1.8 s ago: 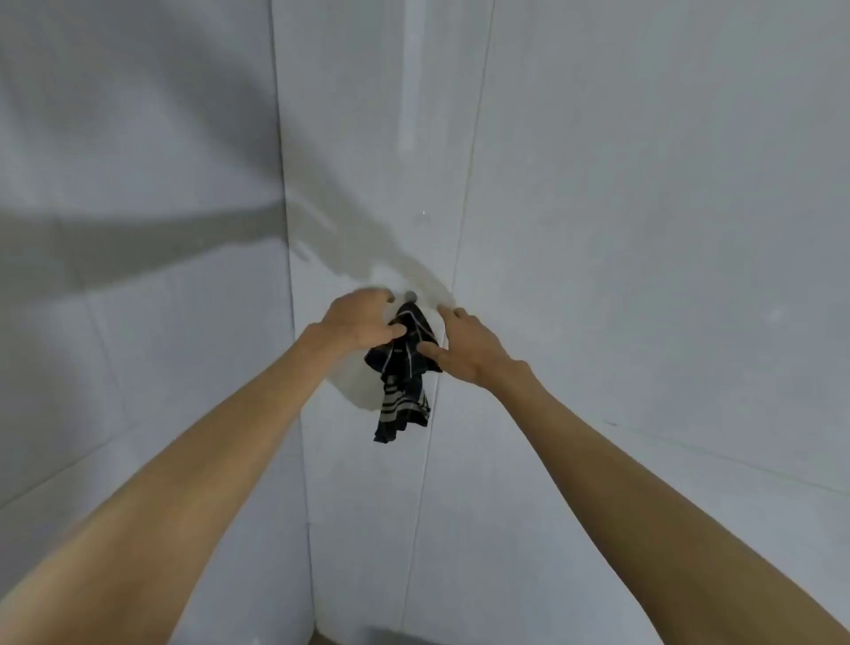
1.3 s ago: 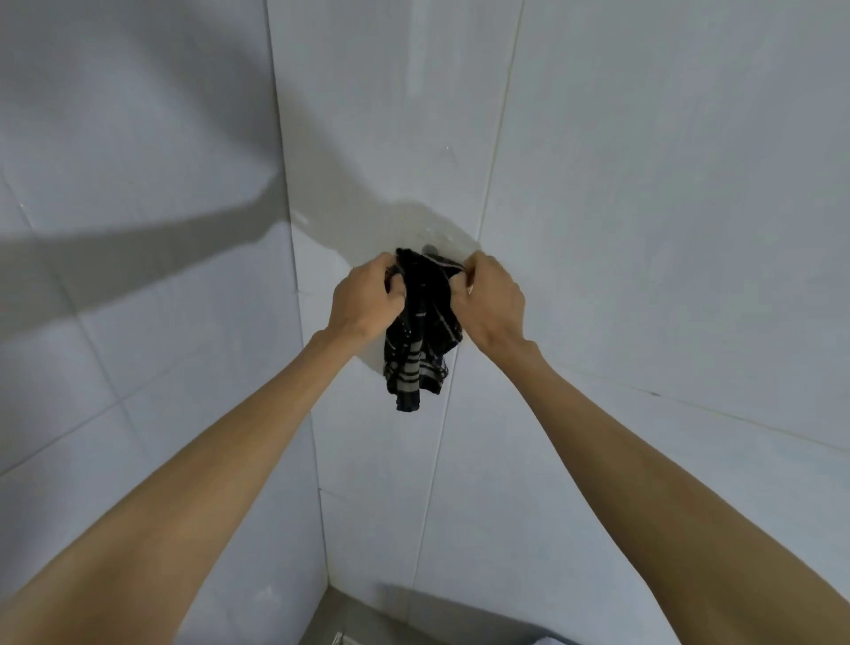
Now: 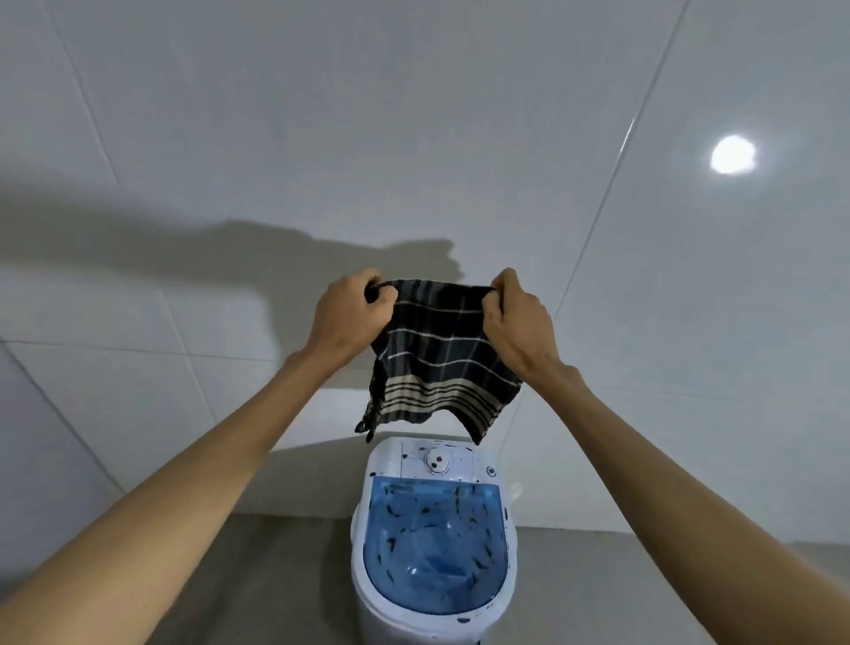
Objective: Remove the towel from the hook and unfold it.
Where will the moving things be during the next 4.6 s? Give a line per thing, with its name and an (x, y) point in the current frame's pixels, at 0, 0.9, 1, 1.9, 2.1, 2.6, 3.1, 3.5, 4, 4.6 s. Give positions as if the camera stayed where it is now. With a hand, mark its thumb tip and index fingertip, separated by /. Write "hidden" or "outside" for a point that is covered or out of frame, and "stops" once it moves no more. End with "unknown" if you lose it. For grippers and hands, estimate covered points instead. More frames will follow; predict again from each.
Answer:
black and beige plaid towel: (436, 356) (496, 592) (504, 614) (502, 627) (504, 609) (471, 615) (444, 580) (440, 587) (474, 573) (500, 560)
left hand: (386, 291)/(376, 309) (437, 464)/(433, 480) (447, 488)/(454, 496) (521, 493)/(509, 485) (546, 529)/(516, 498) (468, 484)/(494, 468) (438, 469)/(459, 456) (425, 470)/(444, 459) (451, 448)/(433, 411) (521, 527)/(512, 507)
right hand: (497, 292)/(495, 301) (590, 464)/(581, 449) (604, 480)/(595, 465) (546, 491)/(533, 494) (544, 489)/(531, 488) (523, 525)/(505, 495) (499, 519)/(468, 506) (493, 516)/(487, 492) (512, 494)/(528, 481) (558, 456)/(594, 422)

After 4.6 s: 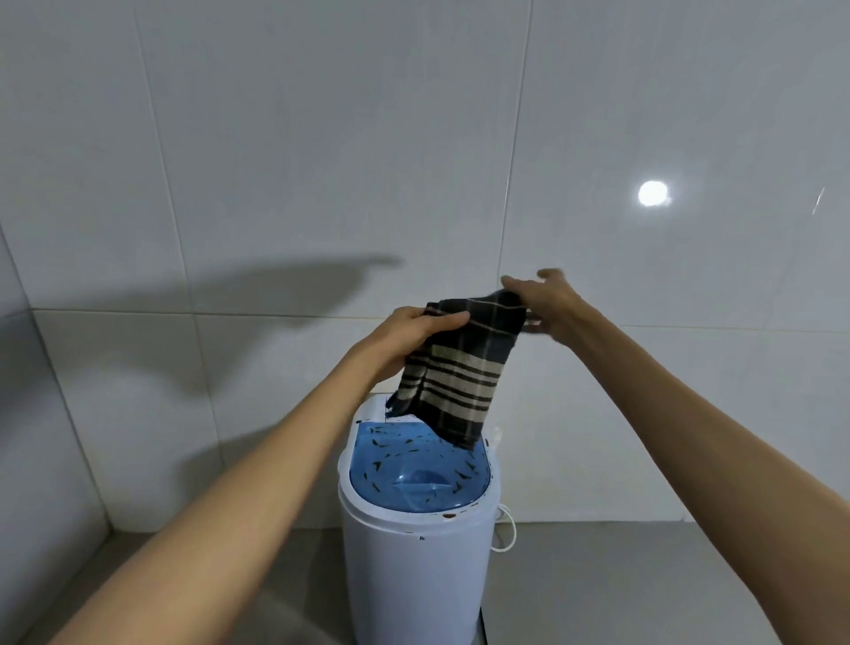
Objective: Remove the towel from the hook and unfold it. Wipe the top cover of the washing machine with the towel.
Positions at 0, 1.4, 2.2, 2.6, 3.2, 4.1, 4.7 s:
black and beige plaid towel: (458, 366) (444, 414) (452, 500) (420, 498) (391, 464) (411, 476) (398, 447)
left hand: (469, 319)/(466, 329) (434, 395)/(418, 391) (385, 505)/(348, 459) (380, 514)/(342, 465) (376, 512)/(348, 454) (369, 511)/(344, 463) (360, 494)/(344, 453)
right hand: (495, 282)/(527, 277) (462, 371)/(467, 367) (426, 494)/(445, 454) (392, 501)/(390, 464) (363, 469)/(362, 438) (386, 484)/(378, 453) (374, 450)/(367, 427)

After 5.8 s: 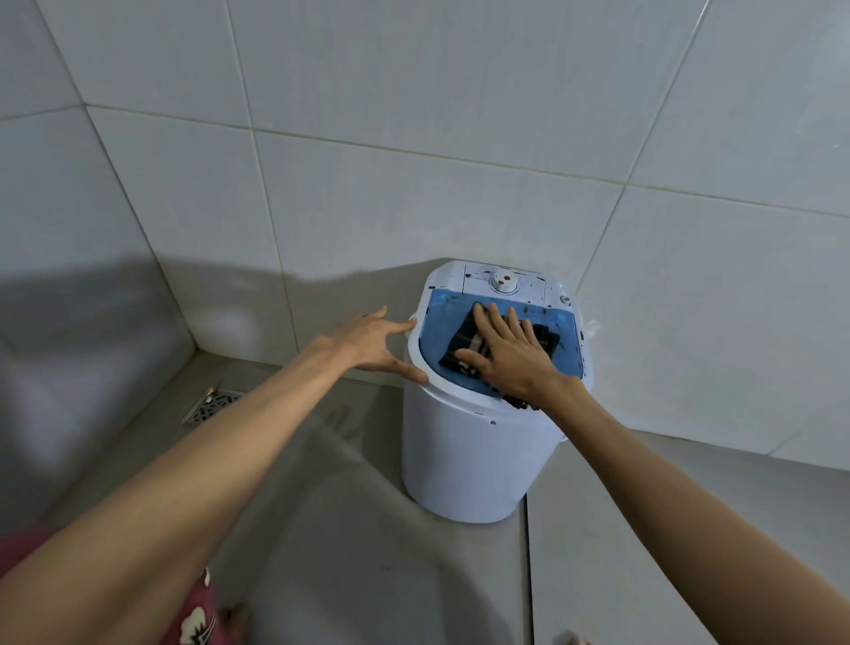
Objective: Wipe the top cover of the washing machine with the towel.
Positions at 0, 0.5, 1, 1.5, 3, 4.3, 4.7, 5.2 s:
black and beige plaid towel: (499, 355) (477, 331) (466, 306) (460, 287) (483, 298) (498, 304) (565, 328) (509, 286)
left hand: (428, 382)/(414, 318) (439, 374)/(416, 311) (439, 375)/(414, 311) (438, 374)/(419, 309) (439, 371)/(415, 307) (461, 374)/(436, 306) stops
right hand: (461, 348)/(479, 305) (446, 325)/(449, 306) (434, 302)/(433, 278) (431, 283)/(431, 264) (461, 300)/(449, 281) (471, 315)/(457, 297) (541, 317)/(536, 314) (490, 289)/(486, 268)

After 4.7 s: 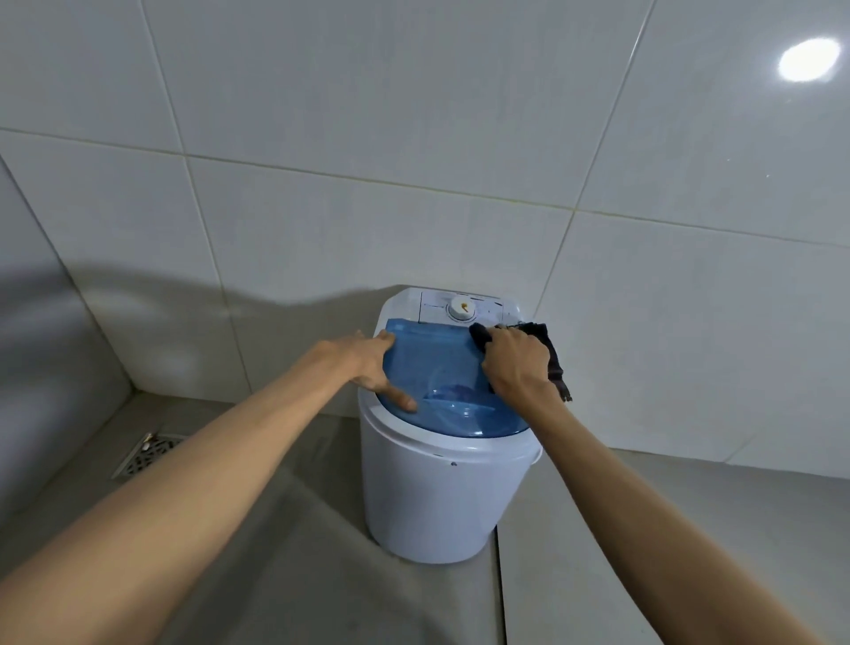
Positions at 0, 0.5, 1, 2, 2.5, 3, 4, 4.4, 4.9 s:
black and beige plaid towel: (523, 355) (466, 313) (472, 311) (432, 303) (451, 304) (499, 329) (504, 358) (509, 320) (516, 351)
left hand: (415, 410)/(391, 338) (416, 408)/(392, 335) (416, 409)/(392, 335) (415, 407)/(393, 331) (416, 404)/(393, 329) (417, 409)/(391, 339) (430, 392)/(411, 318) stops
right hand: (499, 345)/(494, 341) (446, 317)/(442, 295) (460, 310)/(453, 305) (414, 303)/(425, 286) (437, 290)/(463, 292) (494, 318)/(500, 318) (473, 355)/(475, 330) (489, 314)/(486, 293) (482, 343)/(482, 316)

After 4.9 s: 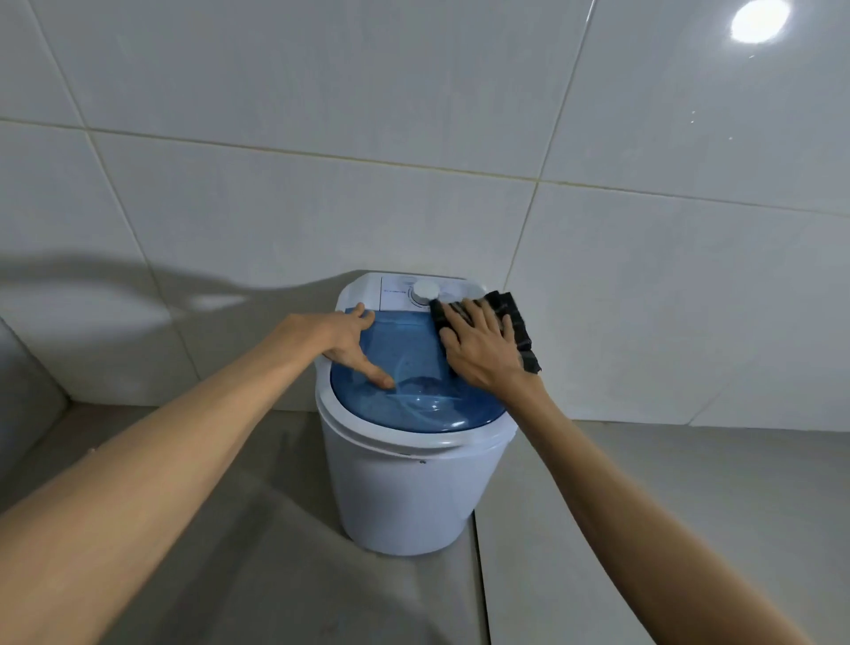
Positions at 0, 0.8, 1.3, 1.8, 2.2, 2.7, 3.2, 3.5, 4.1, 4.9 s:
black and beige plaid towel: (483, 335) (490, 315) (507, 368) (503, 351) (506, 362) (486, 416) (480, 415) (483, 427) (382, 413) (475, 360)
left hand: (392, 385)/(372, 308) (393, 383)/(375, 307) (393, 382)/(372, 309) (394, 383)/(374, 309) (395, 382)/(371, 308) (394, 386)/(354, 327) (368, 426)/(348, 346) (369, 426)/(348, 344) (301, 396)/(314, 319) (341, 428)/(331, 342)
right hand: (447, 329)/(446, 300) (484, 299)/(492, 284) (483, 360)/(488, 346) (481, 338)/(495, 311) (484, 355)/(497, 327) (451, 415)/(450, 370) (445, 417)/(441, 368) (469, 459)/(448, 388) (336, 433)/(346, 367) (446, 343)/(470, 313)

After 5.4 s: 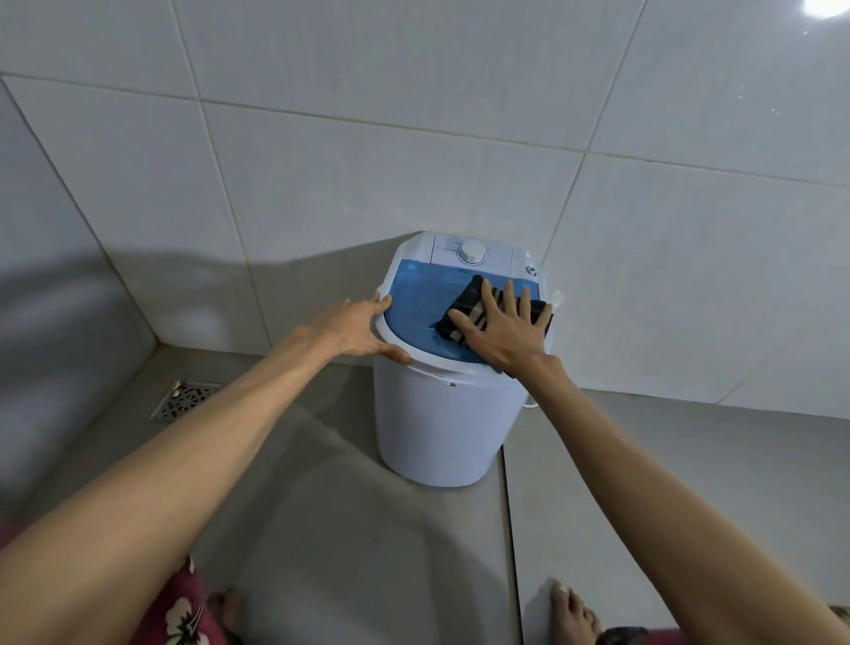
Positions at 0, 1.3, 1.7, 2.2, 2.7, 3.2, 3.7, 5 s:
black and beige plaid towel: (493, 317) (500, 352) (512, 358) (507, 357) (518, 306) (510, 300) (519, 279) (467, 302)
left hand: (413, 361)/(391, 294) (430, 360)/(409, 293) (430, 361)/(409, 294) (436, 364)/(411, 296) (435, 361)/(414, 294) (427, 345)/(412, 282) stops
right hand: (454, 313)/(486, 280) (473, 338)/(467, 326) (484, 334)/(486, 331) (480, 328)/(480, 326) (485, 296)/(493, 272) (480, 293)/(491, 271) (491, 265)/(501, 258) (457, 282)/(452, 280)

